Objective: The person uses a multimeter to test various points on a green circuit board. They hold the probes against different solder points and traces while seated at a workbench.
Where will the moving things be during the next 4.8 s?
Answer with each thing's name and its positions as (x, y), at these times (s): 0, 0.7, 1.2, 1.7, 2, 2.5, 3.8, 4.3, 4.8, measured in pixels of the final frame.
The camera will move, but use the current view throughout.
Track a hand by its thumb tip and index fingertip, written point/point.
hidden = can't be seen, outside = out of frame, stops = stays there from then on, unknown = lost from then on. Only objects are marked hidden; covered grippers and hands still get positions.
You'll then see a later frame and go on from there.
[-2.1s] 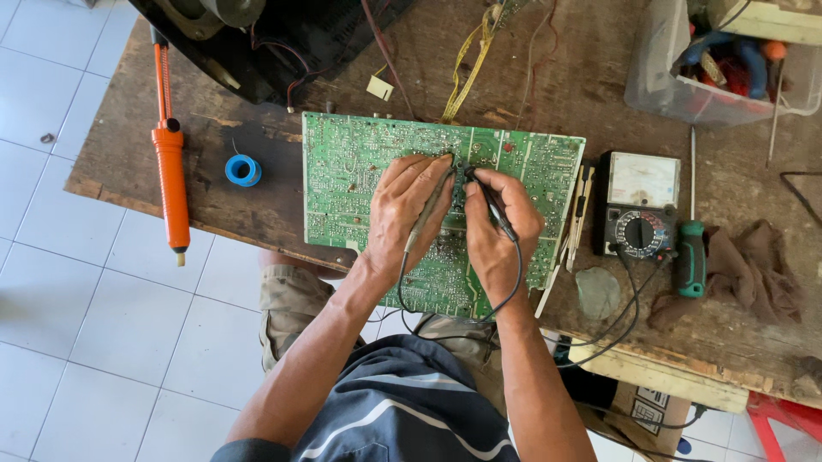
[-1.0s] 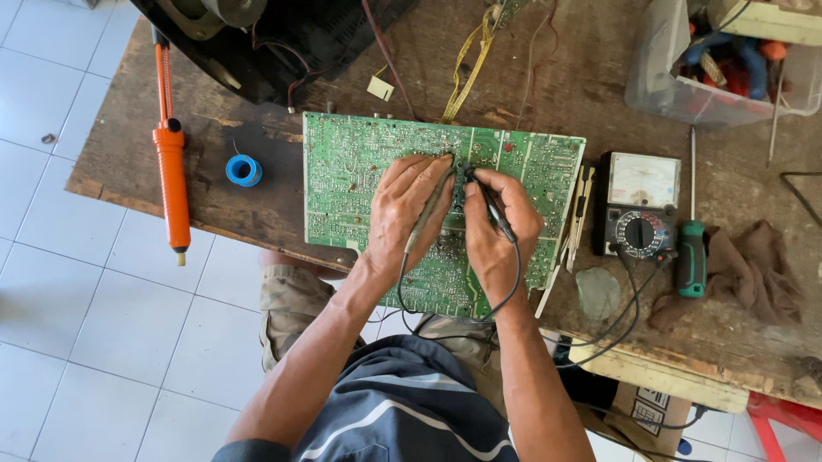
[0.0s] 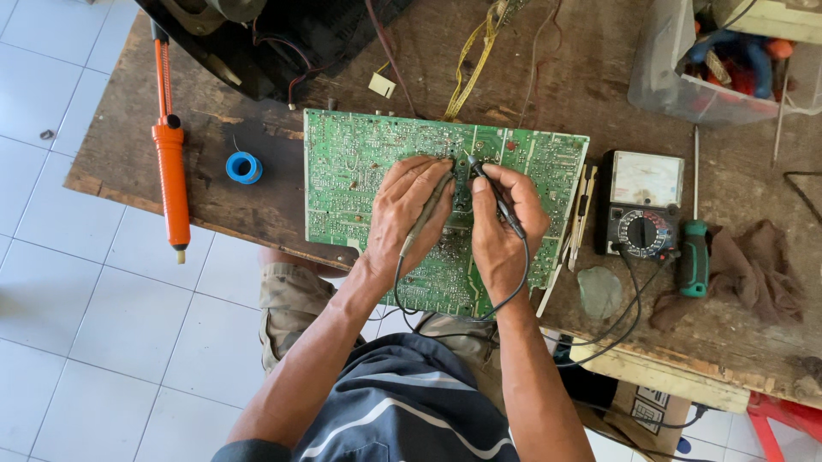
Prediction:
grey multimeter probe: (426, 212) (427, 214) (427, 214) (431, 216) (431, 218) (422, 222) (406, 200) stops
black multimeter probe: (498, 198) (496, 191) (495, 190) (494, 189) (494, 190) (493, 191) (475, 186) stops
left hand: (451, 180)/(455, 163) (453, 184)/(456, 165) (453, 183)/(455, 165) (454, 183)/(457, 164) (455, 183)/(457, 164) (448, 191)/(449, 172) (429, 167)/(429, 149) stops
right hand: (483, 180)/(485, 169) (483, 176)/(485, 164) (482, 175)/(481, 162) (481, 175)/(482, 162) (480, 175)/(481, 161) (477, 178)/(482, 165) (462, 170)/(463, 156) stops

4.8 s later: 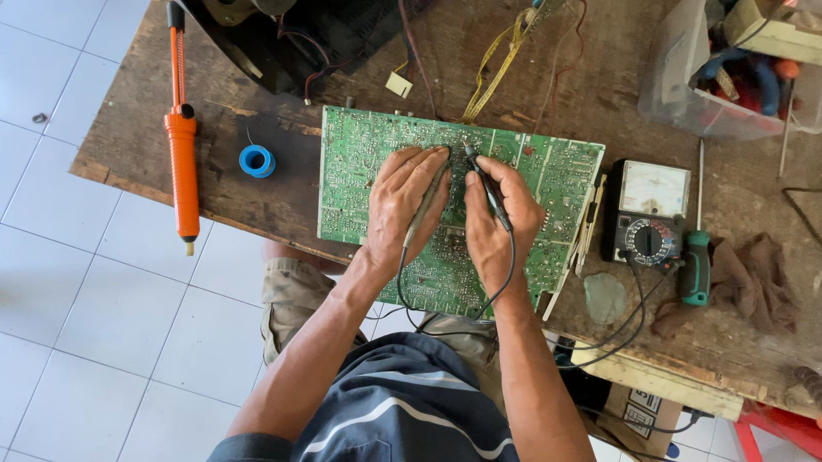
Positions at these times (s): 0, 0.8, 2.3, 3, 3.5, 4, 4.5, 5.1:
grey multimeter probe: (424, 205) (429, 207) (430, 211) (432, 210) (434, 211) (434, 212) (432, 211) (418, 156)
left hand: (449, 170)/(451, 154) (456, 174)/(456, 154) (454, 174)/(455, 153) (453, 174)/(455, 155) (455, 174)/(455, 155) (454, 173)/(455, 155) (455, 175)/(456, 154) (450, 120)/(446, 91)

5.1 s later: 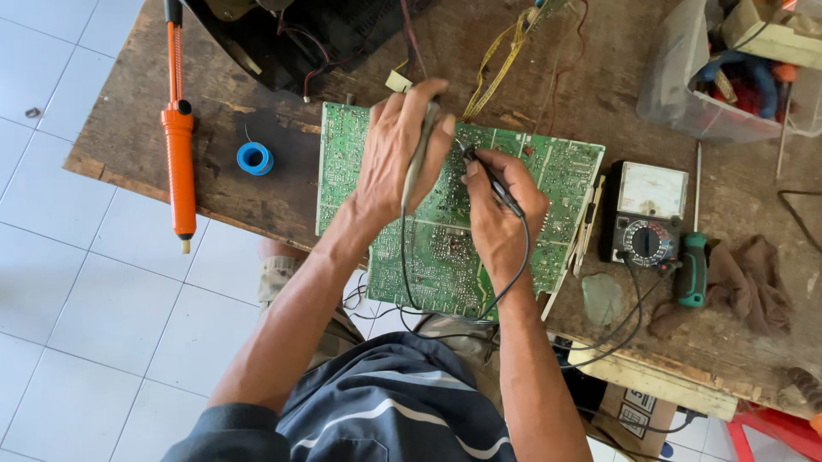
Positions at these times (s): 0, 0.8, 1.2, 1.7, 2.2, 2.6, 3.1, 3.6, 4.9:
grey multimeter probe: (419, 154) (416, 115) (416, 115) (393, 195) (403, 210) (413, 197) (412, 192) (415, 192) (380, 196)
black multimeter probe: (495, 184) (496, 184) (496, 185) (504, 187) (495, 192) (500, 181) (496, 175) (497, 175) (542, 202)
left hand: (451, 118)/(448, 89) (446, 106)/(450, 86) (446, 107)/(446, 86) (423, 153)/(424, 124) (439, 174)/(434, 154) (444, 164)/(439, 145) (446, 161)/(443, 144) (446, 158)/(445, 141) (413, 157)/(409, 140)
right hand: (473, 165)/(473, 155) (472, 168)/(475, 155) (473, 168)/(477, 156) (483, 173)/(486, 155) (476, 180)/(484, 163) (481, 168)/(485, 154) (479, 163)/(478, 151) (479, 165)/(478, 151) (521, 187)/(529, 169)

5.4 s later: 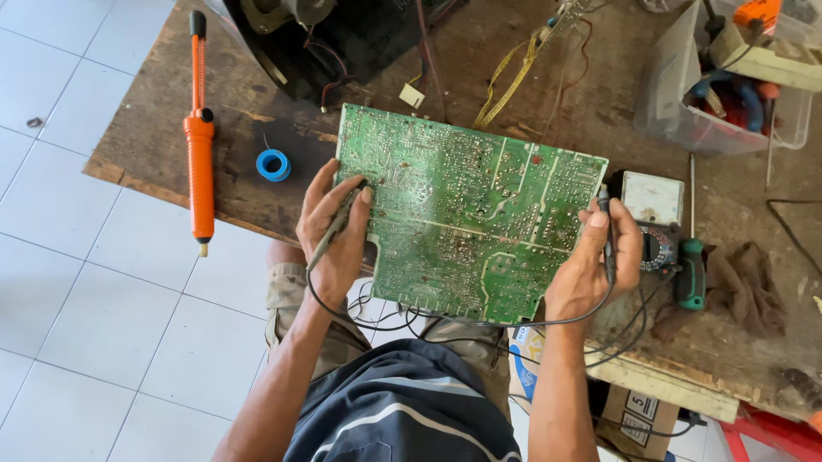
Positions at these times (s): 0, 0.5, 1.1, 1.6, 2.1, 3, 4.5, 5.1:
grey multimeter probe: (335, 227) (348, 256) (439, 167) (434, 165) (436, 165) (321, 224) (329, 229) (328, 231)
black multimeter probe: (606, 235) (610, 219) (529, 190) (530, 187) (528, 187) (525, 239) (515, 241) (520, 233)
left hand: (368, 195)/(359, 179) (381, 222)/(373, 207) (482, 158)/(477, 141) (474, 157)/(475, 142) (477, 154)/(478, 140) (340, 191)/(335, 183) (343, 193)/(338, 172) (344, 192)/(338, 173)
right hand: (599, 218)/(608, 206) (606, 197)/(616, 182) (513, 175)/(514, 164) (514, 173)/(513, 160) (513, 173)/(514, 159) (511, 231)/(516, 211) (500, 231)/(506, 211) (504, 222)/(511, 202)

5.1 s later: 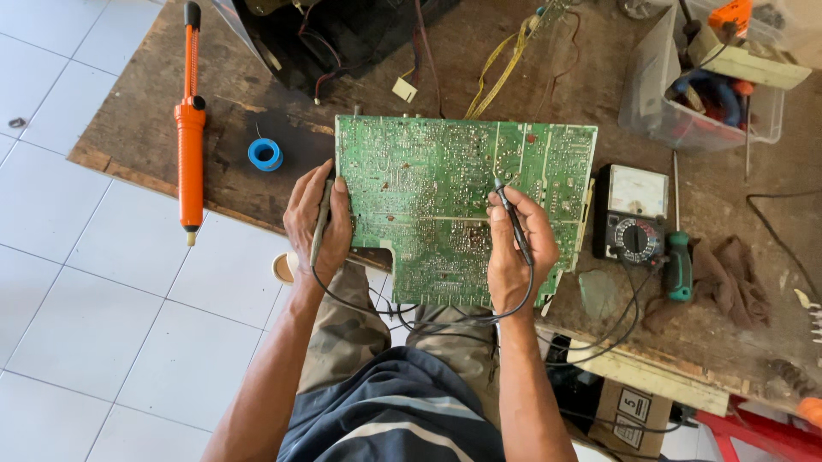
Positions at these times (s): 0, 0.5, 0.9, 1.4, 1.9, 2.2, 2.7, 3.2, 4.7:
black multimeter probe: (514, 223) (516, 186) (516, 180) (509, 182) (507, 180) (516, 180) (527, 185) (532, 190) (502, 184)
right hand: (497, 212)/(504, 193) (504, 174)/(509, 154) (501, 171)/(504, 153) (494, 174)/(496, 155) (495, 172)/(496, 154) (498, 171)/(501, 155) (509, 173)/(516, 159) (515, 179)/(522, 166) (490, 175)/(496, 155)

